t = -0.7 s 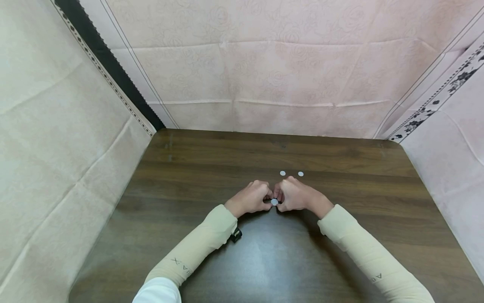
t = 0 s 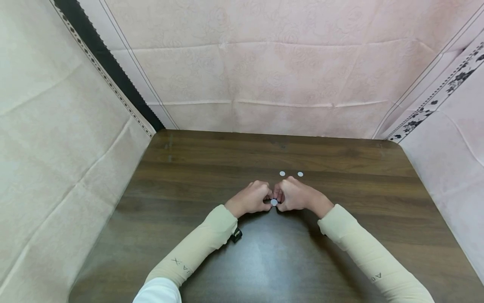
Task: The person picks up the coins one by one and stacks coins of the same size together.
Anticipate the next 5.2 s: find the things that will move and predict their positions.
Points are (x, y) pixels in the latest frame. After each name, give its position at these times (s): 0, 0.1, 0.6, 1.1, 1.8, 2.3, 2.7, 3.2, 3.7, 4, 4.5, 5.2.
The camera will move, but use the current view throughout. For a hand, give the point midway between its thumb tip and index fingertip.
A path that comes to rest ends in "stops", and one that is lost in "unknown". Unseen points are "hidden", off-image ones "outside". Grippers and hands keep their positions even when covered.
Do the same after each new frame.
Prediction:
small silver coin: (282, 173) (282, 173) (282, 173) (282, 173) (282, 173) (281, 173) (281, 175) (284, 179) (289, 189) (291, 196) (291, 202) (291, 203)
left hand: (268, 204) (268, 205) (268, 205) (269, 204) (269, 204) (269, 204) (270, 204) (270, 204) (270, 205) (269, 205) (269, 205) (282, 205)
right hand: (276, 204) (277, 204) (278, 203) (285, 183) (284, 176) (284, 173) (283, 177) (287, 181) (292, 191) (295, 196) (295, 203) (294, 205)

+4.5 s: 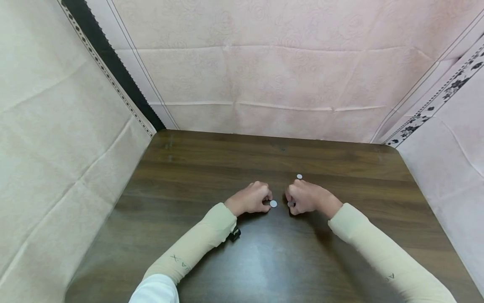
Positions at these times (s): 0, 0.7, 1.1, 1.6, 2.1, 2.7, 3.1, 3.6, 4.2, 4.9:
left hand: (269, 205) (281, 206) (284, 208) (286, 206) stops
right hand: (294, 204) (294, 206) (293, 206) (292, 206) (296, 200) (302, 178) (299, 176) (299, 178) (300, 178) (300, 185)

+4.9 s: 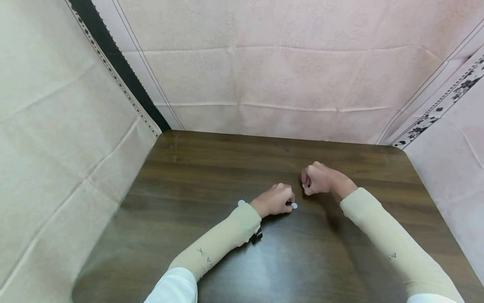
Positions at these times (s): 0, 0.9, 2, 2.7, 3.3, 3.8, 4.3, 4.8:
small silver coin: (306, 185) (304, 203) (295, 205) stops
right hand: (304, 186) (303, 203) (295, 207) stops

